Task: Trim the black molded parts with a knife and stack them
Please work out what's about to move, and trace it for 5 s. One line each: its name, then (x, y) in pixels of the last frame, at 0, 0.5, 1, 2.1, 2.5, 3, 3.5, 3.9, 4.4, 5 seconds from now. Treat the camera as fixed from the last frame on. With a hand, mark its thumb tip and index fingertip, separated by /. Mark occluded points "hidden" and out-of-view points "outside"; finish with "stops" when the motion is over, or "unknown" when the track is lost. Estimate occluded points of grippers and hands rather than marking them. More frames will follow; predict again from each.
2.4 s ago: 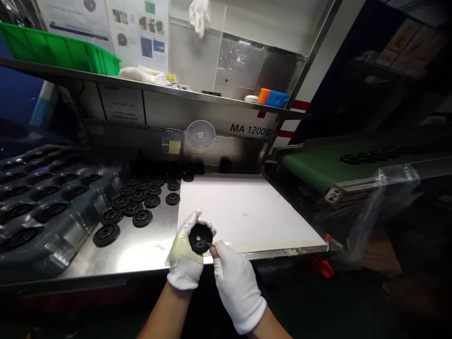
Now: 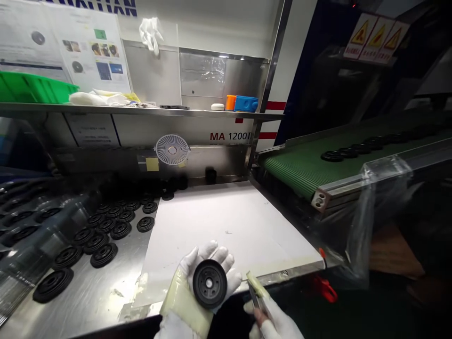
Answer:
black molded plastic disc: (210, 283) (196, 284) (188, 267) (182, 260) (184, 262) (185, 262) (184, 265) stops
slim utility knife: hidden hidden (203, 298) (226, 262) (227, 261) (227, 259) (223, 258) stops
left hand: (200, 248)/(210, 243) (182, 252)/(194, 246) (178, 247)/(183, 234) (174, 238)/(179, 230) (176, 239)/(182, 235) (179, 241)/(183, 236) (182, 244)/(184, 240) (178, 242)/(182, 239) stops

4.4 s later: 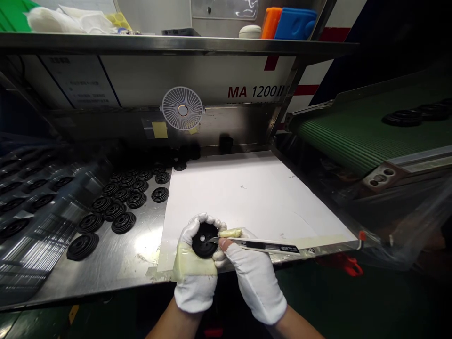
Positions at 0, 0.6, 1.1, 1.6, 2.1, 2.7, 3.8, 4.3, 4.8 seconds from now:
black molded plastic disc: (205, 240) (204, 242) (209, 238) (211, 246) (209, 248) (214, 259) (166, 173) stops
black molded plastic disc: (402, 118) (402, 118) (402, 118) (402, 118) (402, 118) (402, 118) (402, 118) (321, 171) (225, 234)
slim utility knife: (256, 245) (253, 246) (265, 243) (263, 250) (259, 258) (260, 244) hidden (397, 94) (226, 210)
left hand: (198, 223)/(204, 219) (197, 224)/(203, 221) (215, 233)/(218, 220) (213, 241)/(217, 230) (214, 244)/(218, 240) (216, 245)/(230, 254) unknown
right hand: (222, 236)/(223, 239) (221, 239)/(221, 238) (236, 235)/(231, 240) (233, 242)/(238, 249) (228, 255)/(233, 266) (233, 243)/(238, 267) outside (396, 98)/(402, 95) (229, 219)/(227, 227)

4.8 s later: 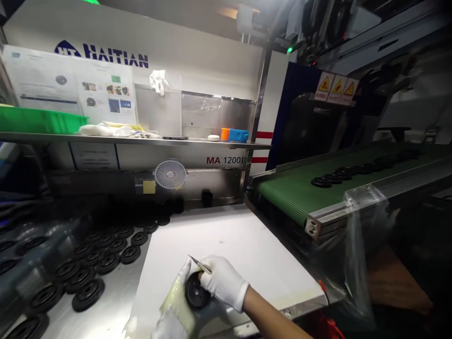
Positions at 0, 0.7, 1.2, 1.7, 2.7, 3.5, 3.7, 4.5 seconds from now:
black molded plastic disc: (198, 291) (181, 288) (170, 286) (171, 283) (170, 290) (169, 291) (172, 292) (173, 289)
slim utility knife: (200, 265) (186, 282) hidden hidden hidden hidden hidden hidden
right hand: (203, 274)/(201, 283) (189, 287)/(188, 294) (182, 301)/(182, 310) (180, 301)/(179, 310) (185, 301)/(182, 302) (180, 308)/(177, 316) (188, 300)/(187, 306) (186, 306)/(185, 315)

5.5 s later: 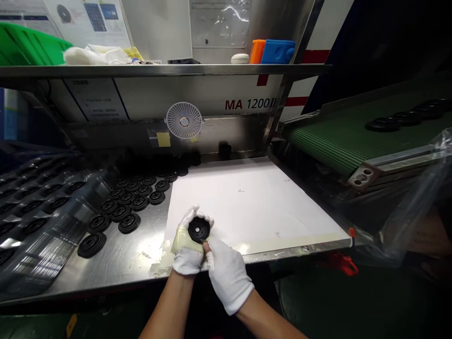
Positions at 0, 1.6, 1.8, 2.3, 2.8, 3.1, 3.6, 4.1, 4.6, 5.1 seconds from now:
black molded plastic disc: (199, 230) (211, 241) (212, 244) (217, 250) (216, 263) (216, 264) (216, 264) (217, 266) stops
slim utility knife: hidden hidden (296, 258) (304, 256) (262, 236) (260, 238) (257, 238) (253, 239) (262, 238) (260, 238)
left hand: (195, 213)/(195, 205) (202, 221)/(212, 211) (203, 226)/(212, 210) (211, 226)/(221, 219) (210, 234)/(229, 240) (207, 232)/(234, 263) (206, 234)/(235, 267) (208, 236)/(238, 273) (212, 233)/(239, 270) (213, 233)/(242, 273)

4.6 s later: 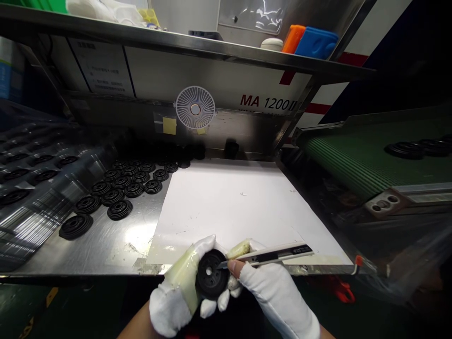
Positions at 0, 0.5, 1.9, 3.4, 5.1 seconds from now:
black molded plastic disc: (212, 273) (212, 275) (212, 251) (217, 270) (173, 174)
black molded plastic disc: (404, 150) (404, 150) (404, 150) (404, 150) (232, 217)
slim utility knife: (266, 256) (264, 256) (264, 254) (264, 251) (239, 201)
left hand: (208, 237)/(234, 286) (210, 238)/(237, 292) (217, 244)/(210, 239) (222, 265)/(225, 254) unknown
right hand: (229, 256)/(233, 284) (232, 257)/(235, 290) (240, 243)/(242, 259) (239, 250)/(242, 266) (238, 204)/(238, 213)

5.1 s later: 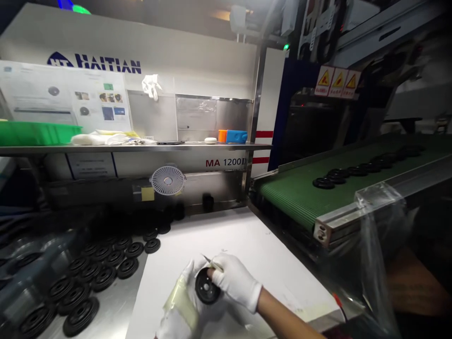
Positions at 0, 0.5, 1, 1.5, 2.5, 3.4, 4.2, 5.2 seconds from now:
black molded plastic disc: (208, 285) (138, 316) (151, 317) (154, 312) (152, 307) stops
slim utility knife: (213, 264) (187, 301) (187, 307) (188, 307) hidden hidden hidden hidden
right hand: (212, 268)/(214, 279) (193, 303)/(193, 320) (190, 308)/(192, 319) (189, 312)/(189, 323) (178, 321)/(176, 330) (183, 321)/(182, 329) (178, 326)/(177, 336) (177, 327)/outside

